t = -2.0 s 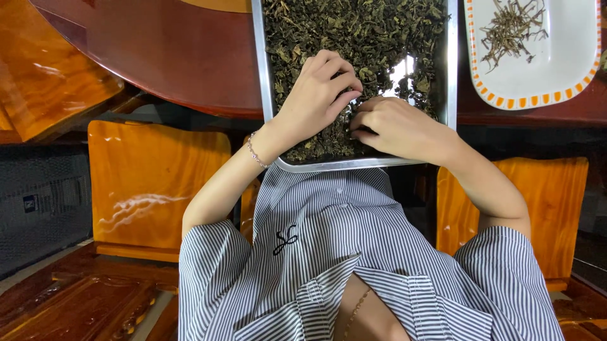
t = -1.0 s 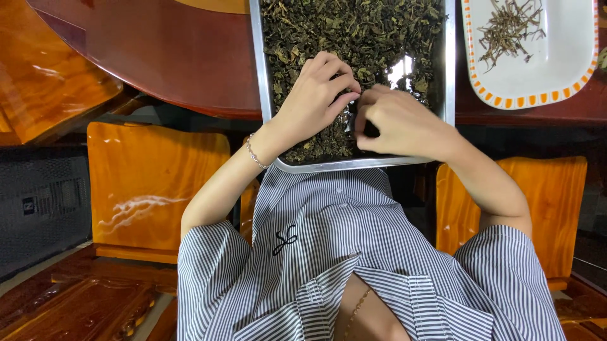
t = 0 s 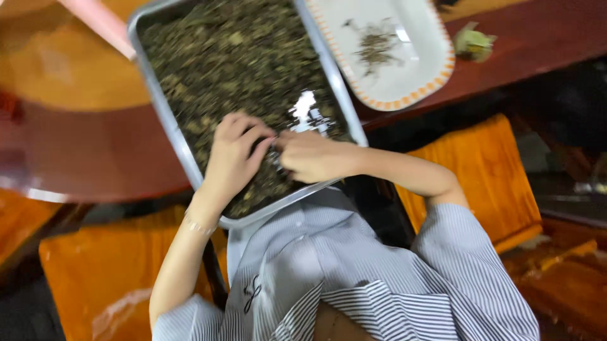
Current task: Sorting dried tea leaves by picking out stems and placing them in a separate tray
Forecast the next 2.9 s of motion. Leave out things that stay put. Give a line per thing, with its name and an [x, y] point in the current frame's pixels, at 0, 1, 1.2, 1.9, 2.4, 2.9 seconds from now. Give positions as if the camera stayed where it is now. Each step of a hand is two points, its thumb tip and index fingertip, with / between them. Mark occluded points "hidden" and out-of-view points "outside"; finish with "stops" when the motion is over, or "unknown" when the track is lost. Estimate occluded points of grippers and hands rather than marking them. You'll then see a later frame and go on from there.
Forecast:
right hand: [288, 175]/[295, 167] [272, 134]/[265, 138] [268, 139]/[265, 138] [270, 142]/[269, 142] [271, 129]/[271, 135] [278, 131]/[282, 138]

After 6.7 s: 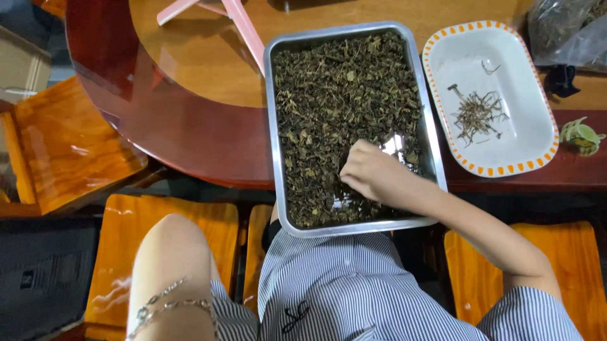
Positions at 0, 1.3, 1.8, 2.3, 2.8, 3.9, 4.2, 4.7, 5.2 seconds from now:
thin tea stem: [341, 177] [361, 170] [355, 172] [351, 166] [365, 156] hidden hidden hidden hidden
thin tea stem: hidden hidden hidden hidden hidden hidden hidden [321, 165] [351, 168]
right hand: [343, 179]/[345, 179] [363, 168]/[365, 171] [358, 173]/[360, 175] [355, 170]/[353, 171] [370, 155]/[370, 154] [449, 121]/[454, 116] [341, 170]/[341, 167] [327, 171]/[330, 166] [354, 166]/[354, 164]

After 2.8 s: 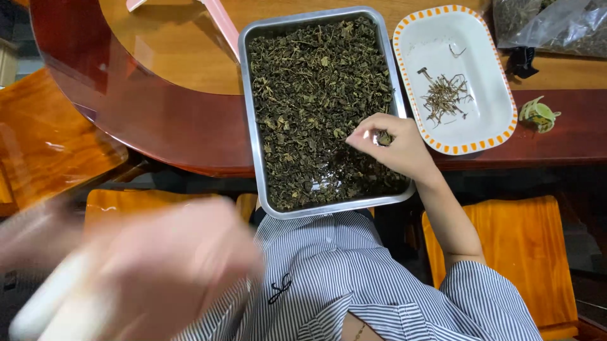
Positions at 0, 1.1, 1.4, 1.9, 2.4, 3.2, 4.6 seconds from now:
thin tea stem: hidden hidden hidden [306, 151] [334, 153] [426, 104] hidden
left hand: [316, 123]/[297, 96] [304, 141]/[316, 136] [301, 139]/[312, 130] [302, 148]/[312, 136] [305, 140]/[306, 142] [326, 135]/[329, 134] [333, 144]/[336, 127]
right hand: [352, 139]/[352, 138] [428, 104]/[432, 98] [325, 155]/[325, 153] [312, 157]/[315, 153] [337, 151]/[337, 149] [425, 101]/[433, 104] [379, 111]/[373, 105]

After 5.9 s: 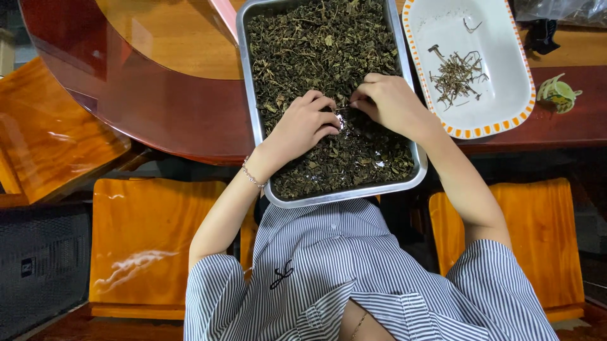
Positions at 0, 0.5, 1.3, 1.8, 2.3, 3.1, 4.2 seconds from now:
thin tea stem: [345, 107] [354, 106] [357, 102] [349, 119] [451, 75] hidden hidden
left hand: [338, 131]/[333, 129] [337, 110]/[334, 105] [340, 113]/[332, 114] [343, 120]/[341, 119] [331, 132]/[331, 124] [327, 121]/[323, 118] [319, 106]/[317, 95]
right hand: [356, 107]/[358, 102] [365, 106]/[366, 103] [358, 101]/[358, 102] [353, 117]/[355, 116] [454, 73]/[457, 78] [346, 139]/[346, 131] [328, 88]/[331, 98]

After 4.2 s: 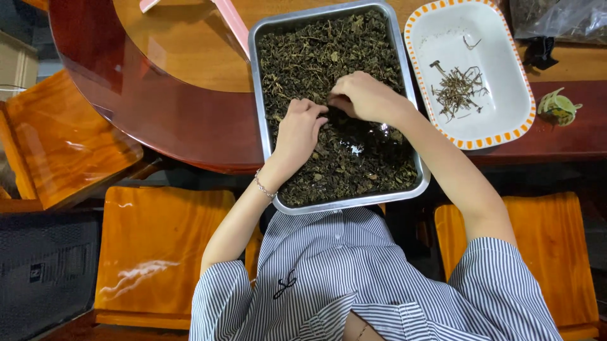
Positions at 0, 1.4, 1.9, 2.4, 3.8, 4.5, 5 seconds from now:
thin tea stem: hidden [325, 95] [327, 91] [330, 95] [455, 74] hidden hidden
thin tea stem: hidden hidden hidden hidden hidden [341, 101] [359, 108]
left hand: [325, 118]/[323, 107] [296, 81]/[296, 81] [326, 97]/[333, 92] [330, 99]/[332, 97] [348, 114]/[350, 103] [335, 90]/[334, 62] [297, 93]/[302, 80]
right hand: [333, 101]/[337, 110] [329, 97]/[326, 94] [327, 91]/[329, 86] [333, 94]/[330, 92] [456, 79]/[456, 69] [341, 107]/[346, 94] [362, 113]/[359, 108]

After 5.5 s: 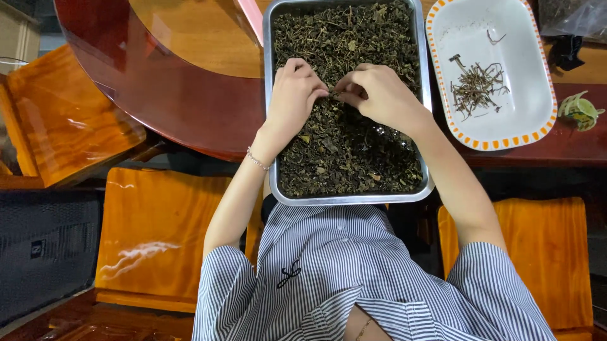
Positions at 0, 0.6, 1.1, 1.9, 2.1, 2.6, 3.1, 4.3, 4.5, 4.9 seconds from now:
thin tea stem: [332, 93] [345, 97] [347, 93] [349, 90] [349, 92] [480, 67] hidden hidden hidden hidden
thin tea stem: hidden hidden hidden hidden hidden hidden [344, 125] [450, 92] [495, 81] hidden
left hand: [326, 90]/[324, 90] [347, 96]/[347, 113] [344, 92]/[349, 99] [341, 86]/[347, 98] [345, 88]/[348, 99] [340, 118]/[338, 113] [343, 126]/[336, 124] [364, 136]/[370, 127] [357, 131]/[359, 133] [371, 130]/[364, 130]
right hand: [342, 100]/[337, 93] [343, 106]/[343, 95] [353, 90]/[344, 85] [355, 93]/[352, 87] [352, 96]/[351, 92] [471, 71]/[485, 59] [349, 126]/[353, 124] [448, 94]/[450, 90] [488, 85]/[497, 77] [393, 122]/[393, 110]

